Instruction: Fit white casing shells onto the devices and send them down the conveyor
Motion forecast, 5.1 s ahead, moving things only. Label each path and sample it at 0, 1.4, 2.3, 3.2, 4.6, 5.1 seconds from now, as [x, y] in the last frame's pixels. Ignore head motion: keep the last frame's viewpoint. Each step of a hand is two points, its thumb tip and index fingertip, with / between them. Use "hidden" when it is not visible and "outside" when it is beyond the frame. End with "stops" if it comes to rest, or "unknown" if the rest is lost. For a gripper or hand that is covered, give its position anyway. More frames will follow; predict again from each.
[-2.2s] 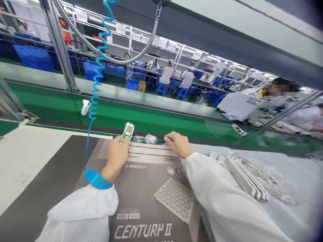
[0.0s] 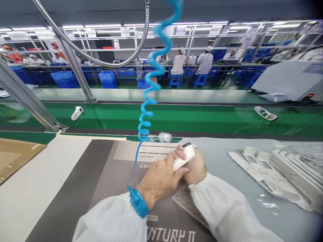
white handheld device with green circuit board: [183, 157] [127, 115] [60, 114] stops
white handheld device with green circuit board: [265, 114] [265, 114] [265, 114] [265, 114] [208, 112] [169, 130]
left hand: [186, 169]/[175, 159] [128, 122]/[128, 118] [157, 147]/[158, 146] [164, 151]/[167, 147] [153, 143]/[154, 144] [159, 144]/[157, 131]
right hand: [187, 138]/[182, 149] [171, 143]/[169, 139] [165, 147]/[167, 143] [176, 145]/[168, 142] [207, 117]/[208, 113] [182, 119]/[180, 119]

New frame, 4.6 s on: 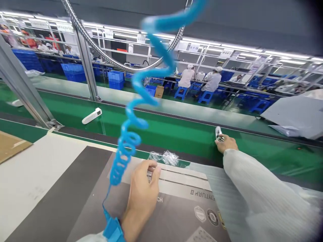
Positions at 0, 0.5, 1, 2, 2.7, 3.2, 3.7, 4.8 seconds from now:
white handheld device with green circuit board: [219, 134] [183, 155] [178, 168] [150, 161] [164, 160] [182, 188] [196, 198] [137, 132]
flat white casing shell: [273, 222] [273, 222] [274, 223] [275, 225] [179, 221] [193, 207] hidden hidden
left hand: [158, 166]/[158, 166] [168, 172]/[166, 153] [169, 177]/[173, 174] [158, 159]/[157, 162] [158, 164]/[160, 155] [170, 189]/[172, 178] [190, 203]/[177, 194] [136, 138]/[135, 130]
right hand: [217, 139]/[217, 136] [201, 147]/[196, 144] [188, 168]/[190, 167] [277, 236]/[290, 236] [180, 193]/[174, 169] [183, 191]/[185, 172] [202, 170]/[194, 177] [189, 170]/[180, 165]

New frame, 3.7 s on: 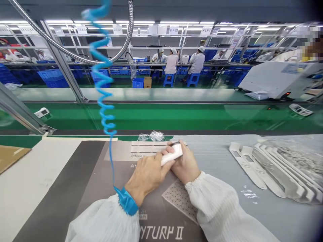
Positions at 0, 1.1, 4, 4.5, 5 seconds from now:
white handheld device with green circuit board: [172, 155] [124, 120] hidden hidden hidden
left hand: [170, 160]/[163, 159] [125, 126]/[124, 120] unknown
right hand: [178, 136]/[172, 143] [169, 139]/[163, 138] unknown

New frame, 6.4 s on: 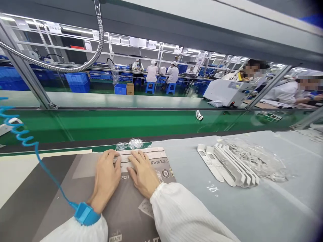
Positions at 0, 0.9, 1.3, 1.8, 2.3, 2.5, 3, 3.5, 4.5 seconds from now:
white handheld device with green circuit board: [199, 116] [199, 116] [199, 116] [199, 116] [199, 116] [199, 116] [199, 116] [199, 116] [149, 127]
left hand: [119, 158]/[120, 156] [115, 157]/[117, 155] [115, 157]/[118, 155] [115, 157]/[118, 155] [115, 157]/[117, 155] [115, 157]/[117, 155] [115, 157]/[117, 155] [110, 160]/[116, 153] [116, 153]/[118, 145]
right hand: [129, 169]/[127, 158] [144, 165]/[133, 162] [144, 165]/[133, 163] [143, 165]/[133, 166] [141, 165]/[133, 166] [143, 165]/[133, 165] [145, 168]/[133, 166] [143, 167]/[133, 168] [147, 123]/[149, 121]

